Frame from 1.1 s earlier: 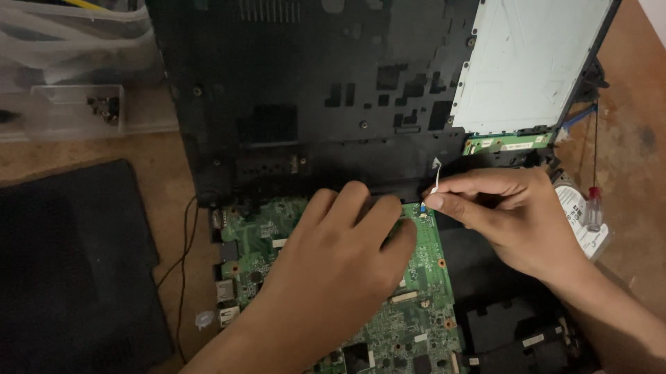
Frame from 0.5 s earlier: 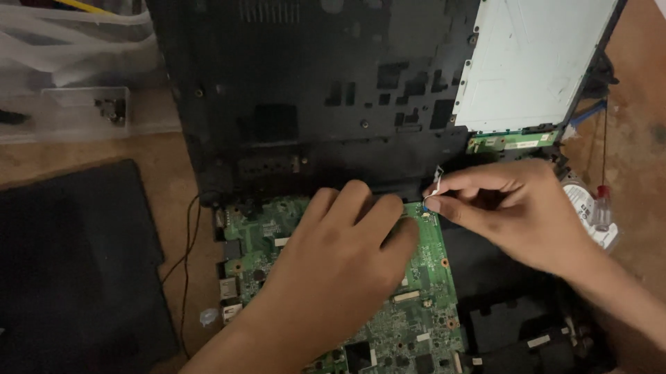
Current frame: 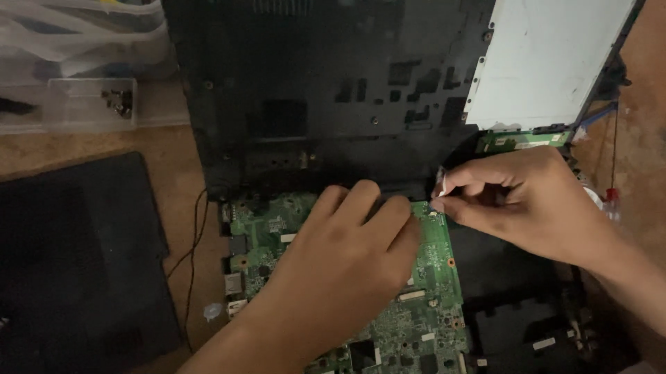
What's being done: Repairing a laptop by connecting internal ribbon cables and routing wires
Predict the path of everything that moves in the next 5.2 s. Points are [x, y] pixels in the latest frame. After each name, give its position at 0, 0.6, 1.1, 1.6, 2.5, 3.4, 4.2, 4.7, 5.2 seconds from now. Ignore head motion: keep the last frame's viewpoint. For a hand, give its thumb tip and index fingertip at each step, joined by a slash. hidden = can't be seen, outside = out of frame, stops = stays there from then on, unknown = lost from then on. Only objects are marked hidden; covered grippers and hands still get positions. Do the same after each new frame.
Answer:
small white ribbon cable: [442, 187] [436, 184] [438, 189] [437, 210] [444, 189] [445, 176] [443, 182] [452, 179] [458, 156]
left hand: [405, 233]/[411, 225] [405, 230]/[408, 229] [403, 230]/[409, 224] [408, 233]/[410, 227] [408, 230]/[415, 210] [442, 189]/[436, 174] [432, 184]/[417, 213] [458, 188]/[449, 191] [473, 174]/[473, 182]
right hand: [443, 205]/[435, 191] [443, 207]/[435, 188] [447, 211]/[430, 195] [450, 217]/[435, 201] [442, 213]/[442, 199] [452, 207]/[435, 184] [455, 218]/[446, 203] [453, 202]/[449, 182] [468, 204]/[460, 192]

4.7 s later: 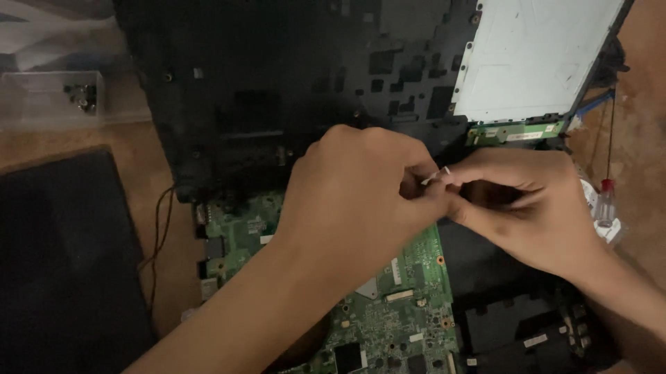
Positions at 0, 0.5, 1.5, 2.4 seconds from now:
small white ribbon cable: [439, 175] [445, 151] [441, 173] [437, 207]
left hand: [445, 184]/[437, 187] [458, 172]/[459, 179] [439, 188]/[433, 198] [433, 192]/[435, 187]
right hand: [441, 199]/[436, 178] [457, 201]/[448, 188] [440, 216]/[434, 187] [454, 231]/[438, 209]

